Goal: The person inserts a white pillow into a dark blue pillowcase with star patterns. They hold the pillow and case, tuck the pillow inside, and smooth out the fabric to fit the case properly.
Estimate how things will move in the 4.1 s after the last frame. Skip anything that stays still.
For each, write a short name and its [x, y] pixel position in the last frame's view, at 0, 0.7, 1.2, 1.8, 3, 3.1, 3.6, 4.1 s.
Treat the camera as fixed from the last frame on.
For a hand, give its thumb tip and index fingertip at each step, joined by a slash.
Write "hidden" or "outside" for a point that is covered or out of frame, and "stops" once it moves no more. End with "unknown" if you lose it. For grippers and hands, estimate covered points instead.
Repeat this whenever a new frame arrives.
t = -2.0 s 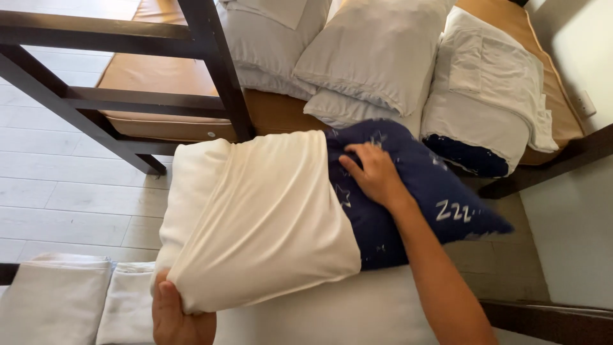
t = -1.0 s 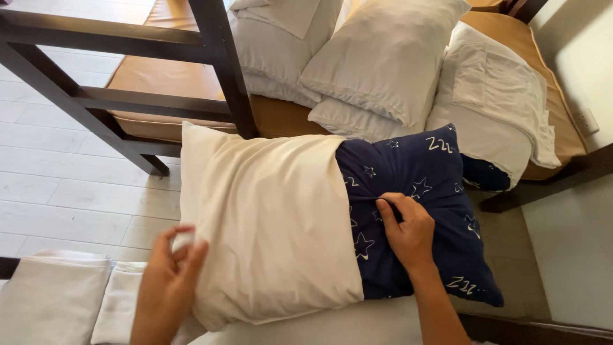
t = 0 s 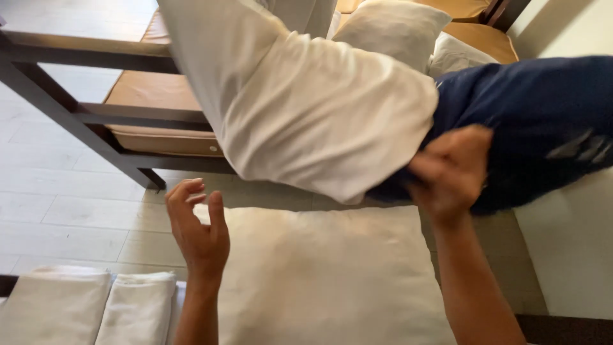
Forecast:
white pillowcase: [306, 105] [298, 202] [284, 200] [292, 211] [298, 218] [298, 218] [294, 225] [295, 200]
dark blue star-patterned pillow: [508, 134] [450, 209] [438, 211] [455, 230] [451, 248] [451, 249] [442, 247] [464, 218]
left hand: [216, 191]/[200, 181] [279, 200]/[259, 207] [184, 203]/[200, 193] [197, 232]/[221, 211] [248, 212]/[229, 213] [253, 205]/[237, 214] [213, 270]/[217, 272] [244, 197]/[223, 187]
right hand: [398, 160]/[401, 163] [359, 258]/[360, 251] [384, 219]/[388, 216] [358, 261]/[356, 262] [372, 198]/[373, 187] [371, 200]/[373, 188] [381, 199]/[382, 189] [397, 210]/[392, 199]

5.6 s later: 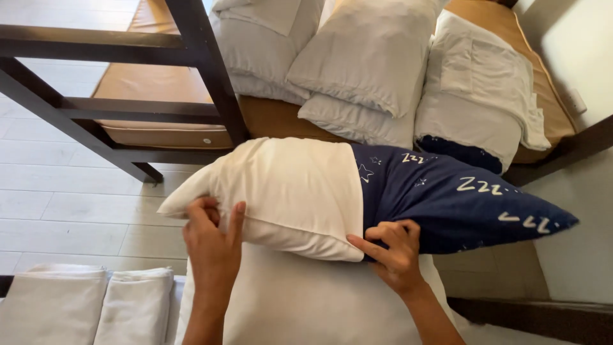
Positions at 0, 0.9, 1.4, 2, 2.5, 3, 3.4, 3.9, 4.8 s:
white pillowcase: [283, 196] [275, 200] [271, 206] [271, 208] [275, 219] [261, 224] [250, 215] [269, 217] [236, 148]
dark blue star-patterned pillow: [445, 203] [441, 213] [441, 210] [435, 212] [432, 223] [431, 230] [418, 232] [423, 231] [433, 129]
left hand: [244, 207]/[217, 204] [158, 231]/[177, 227] [141, 244]/[172, 236] [170, 257]/[182, 253] [170, 239]/[173, 235] [159, 237]/[155, 222] [101, 252]/[81, 254] [256, 204]/[233, 178] [57, 143]/[76, 162]
right hand: [364, 252]/[350, 236] [353, 260]/[361, 259] [360, 269]/[357, 237] [353, 189]/[364, 157] [369, 199]/[378, 198] [377, 200]/[381, 202] [372, 199]/[376, 199] [366, 154]/[372, 170] [362, 182]/[373, 146]

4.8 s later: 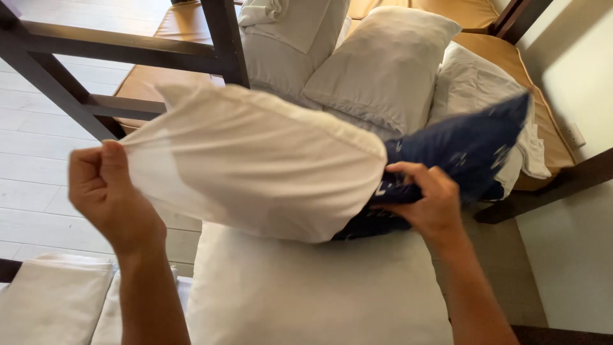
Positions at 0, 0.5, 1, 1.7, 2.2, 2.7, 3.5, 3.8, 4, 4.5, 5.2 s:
white pillowcase: [263, 161] [303, 215] [274, 202] [247, 234] [256, 233] [261, 242] [249, 230] [257, 236] [268, 243] [243, 173] [258, 214]
dark blue star-patterned pillow: [450, 158] [452, 193] [483, 193] [424, 219] [415, 225] [425, 241] [411, 252] [409, 254] [417, 252] [458, 187] [421, 215]
left hand: [105, 143]/[118, 162] [256, 205]/[221, 187] [124, 191]/[146, 203] [134, 265]/[154, 271] [191, 308]/[202, 284] [124, 305]/[145, 284] [172, 223]/[170, 214] [252, 181]/[239, 179] [264, 194]/[249, 202] [163, 181]/[160, 141] [183, 224]/[192, 213]
right hand: [377, 203]/[392, 169] [384, 248]/[393, 181] [423, 180]/[426, 185] [377, 260]/[367, 240] [360, 183]/[361, 174] [369, 167]/[368, 162] [357, 229]/[359, 213] [353, 219]/[356, 216] [353, 156]/[358, 149] [373, 161]/[404, 166] [349, 290]/[362, 267]

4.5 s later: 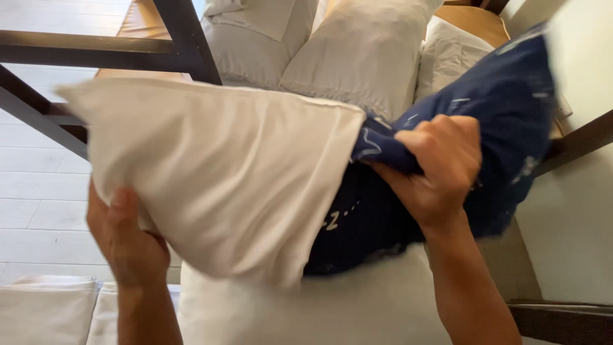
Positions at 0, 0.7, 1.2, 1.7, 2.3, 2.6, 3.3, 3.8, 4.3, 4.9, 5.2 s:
white pillowcase: [220, 172] [244, 213] [220, 237] [257, 221] [225, 236] [233, 247] [249, 221] [218, 225] [234, 229] [221, 234] [221, 235]
dark blue star-patterned pillow: [450, 168] [415, 199] [423, 205] [425, 200] [418, 206] [422, 206] [438, 214] [402, 219] [408, 210] stops
left hand: [127, 192]/[124, 146] [164, 232]/[173, 219] [21, 309]/[59, 273] [189, 269]/[205, 245] [66, 281]/[83, 264] [57, 326]/[87, 282] [116, 292]/[101, 283] [106, 259]/[99, 262] [160, 285]/[156, 273] [45, 309]/[51, 308] [39, 316]/[54, 312]
right hand: [358, 147]/[391, 150] [345, 284]/[358, 259] [329, 294]/[326, 278] [333, 251]/[330, 244] [335, 280]/[346, 246] [350, 315]/[348, 281] [378, 160]/[378, 153] [341, 221]/[339, 212] [298, 248]/[301, 236] [334, 247]/[349, 248] [330, 243]/[331, 226]

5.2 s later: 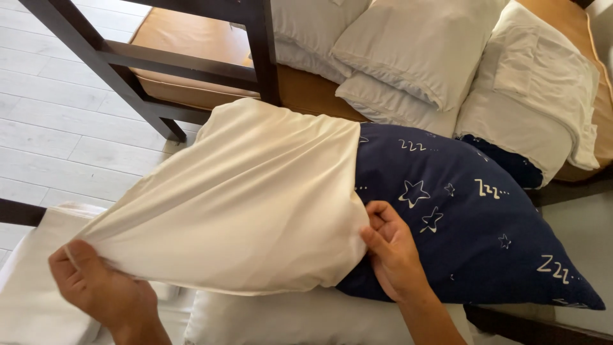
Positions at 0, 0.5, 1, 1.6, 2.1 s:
white pillowcase: [251, 201] [256, 208] [271, 194] [265, 194] [270, 196]
dark blue star-patterned pillow: [455, 216] [446, 223] [411, 204] [423, 208] [435, 218]
left hand: [71, 246]/[84, 246] [96, 239]/[110, 239] [277, 287]/[269, 247] [228, 274]/[248, 237] [322, 251]/[305, 200]
right hand: [361, 231]/[363, 214] [364, 228]/[351, 237] [350, 265]/[345, 220] [317, 288]/[316, 268] [333, 288]/[332, 282]

